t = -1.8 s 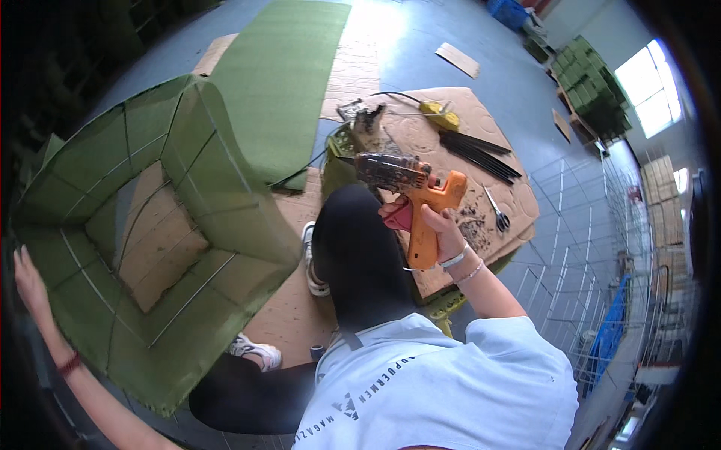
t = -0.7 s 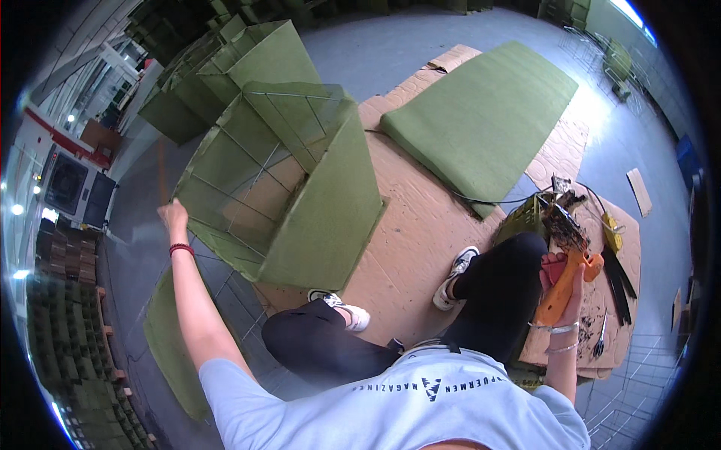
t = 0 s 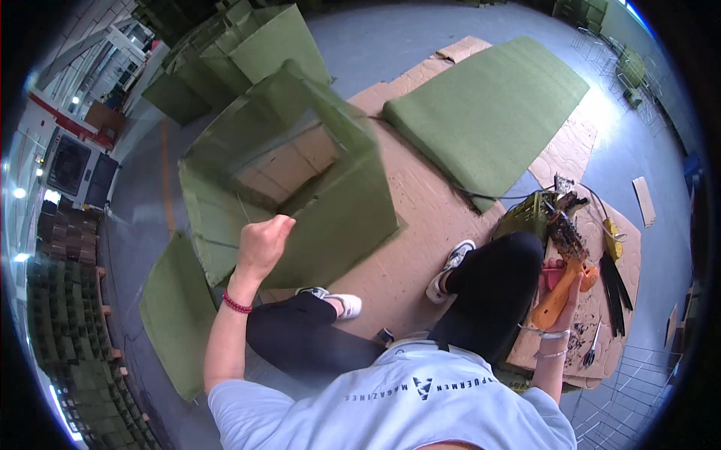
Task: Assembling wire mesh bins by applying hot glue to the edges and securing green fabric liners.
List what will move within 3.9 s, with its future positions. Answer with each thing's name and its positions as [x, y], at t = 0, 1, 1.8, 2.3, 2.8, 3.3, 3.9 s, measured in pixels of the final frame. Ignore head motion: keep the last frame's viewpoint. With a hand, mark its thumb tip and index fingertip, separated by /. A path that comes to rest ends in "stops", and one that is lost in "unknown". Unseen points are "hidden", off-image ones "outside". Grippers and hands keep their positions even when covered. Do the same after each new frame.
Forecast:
orange hot glue gun: [569, 264] [563, 261] [565, 270] [503, 222] [459, 206] [473, 213] [462, 224]
black glue stick: hidden hidden hidden hidden hidden [561, 266] [521, 249]
left hand: [293, 220]/[287, 224] [360, 164]/[350, 196] [301, 125]/[291, 102] [502, 261]/[494, 221] [460, 238]/[453, 215] [476, 251]/[473, 234] [472, 274]/[477, 240]
right hand: [579, 276]/[559, 262] [577, 275]/[555, 260] [575, 273]/[549, 258] [505, 241]/[495, 226] [595, 290]/[598, 288] [548, 260]/[551, 252] [528, 252]/[522, 255]

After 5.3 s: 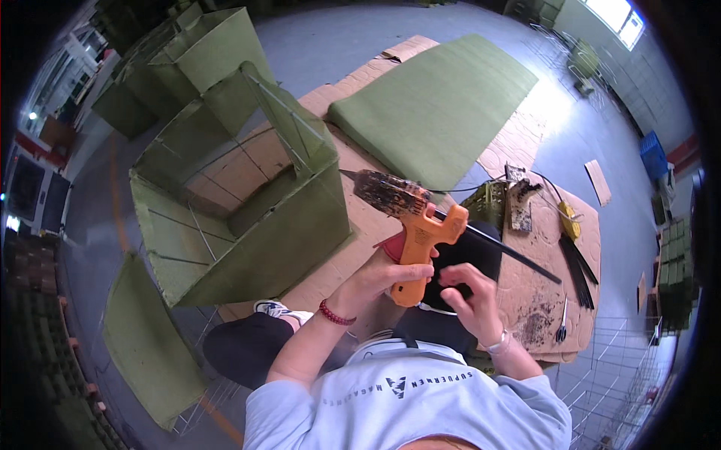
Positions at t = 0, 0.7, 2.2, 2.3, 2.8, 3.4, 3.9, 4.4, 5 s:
green fabric-lined wire bin: [242, 191] [235, 189] [242, 203] [243, 202] [240, 195] [242, 196] [242, 202] [247, 210] [234, 200]
orange hot glue gun: [415, 223] [479, 221] [476, 240] [476, 238] [479, 239] [485, 233] [490, 234] [493, 243] [493, 248]
black glue stick: [501, 247] [538, 273] [529, 265] [524, 263] [530, 267] [528, 266] [530, 265] [524, 266] [525, 262]
left hand: [430, 268]/[431, 224] [316, 187]/[310, 173] [328, 187]/[299, 177] [326, 174]/[301, 186] [297, 146]/[289, 155] [316, 169]/[301, 200] [294, 207]/[271, 179] [244, 138]/[230, 149] [206, 91]/[202, 113]
right hand: [443, 288]/[448, 280] [476, 239]/[463, 225] [484, 248]/[461, 243] [487, 248]/[462, 243] [493, 249]/[469, 244] [498, 244]/[476, 239] [505, 245]/[482, 240] [509, 260]/[483, 254] [509, 264]/[480, 256]

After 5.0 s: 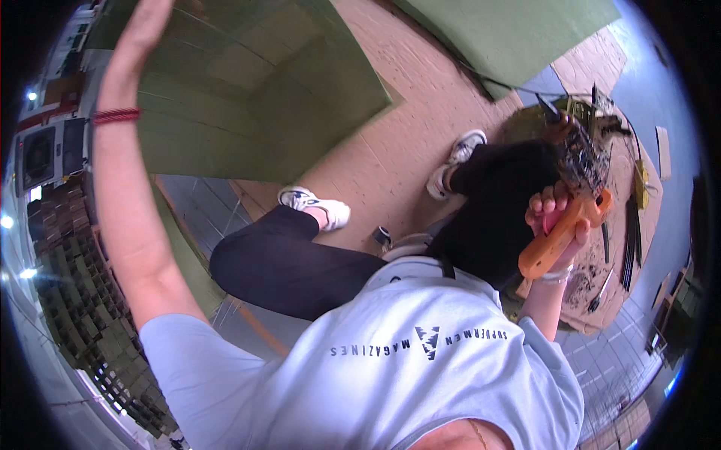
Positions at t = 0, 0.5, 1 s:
green fabric-lined wire bin: [248, 84] [227, 81] [255, 71]
left hand: outside/[180, 0] [305, 51]/[297, 103] [118, 105]/[119, 114]
right hand: [589, 231]/[559, 202] [580, 216]/[555, 193] [576, 214]/[549, 193]

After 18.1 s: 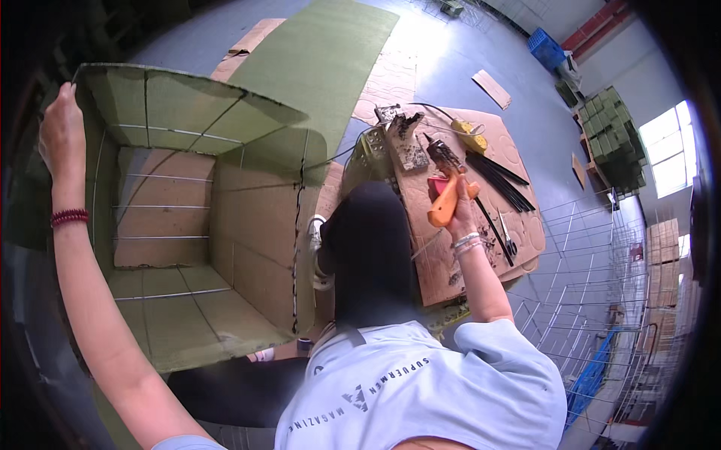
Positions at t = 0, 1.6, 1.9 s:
green fabric-lined wire bin: [186, 214] [211, 271] hidden
orange hot glue gun: [448, 180] [368, 209] hidden
black glue stick: [491, 225] [399, 241] hidden
right hand: [464, 177]/[447, 173] [309, 336]/[291, 334] [183, 129]/[170, 98]

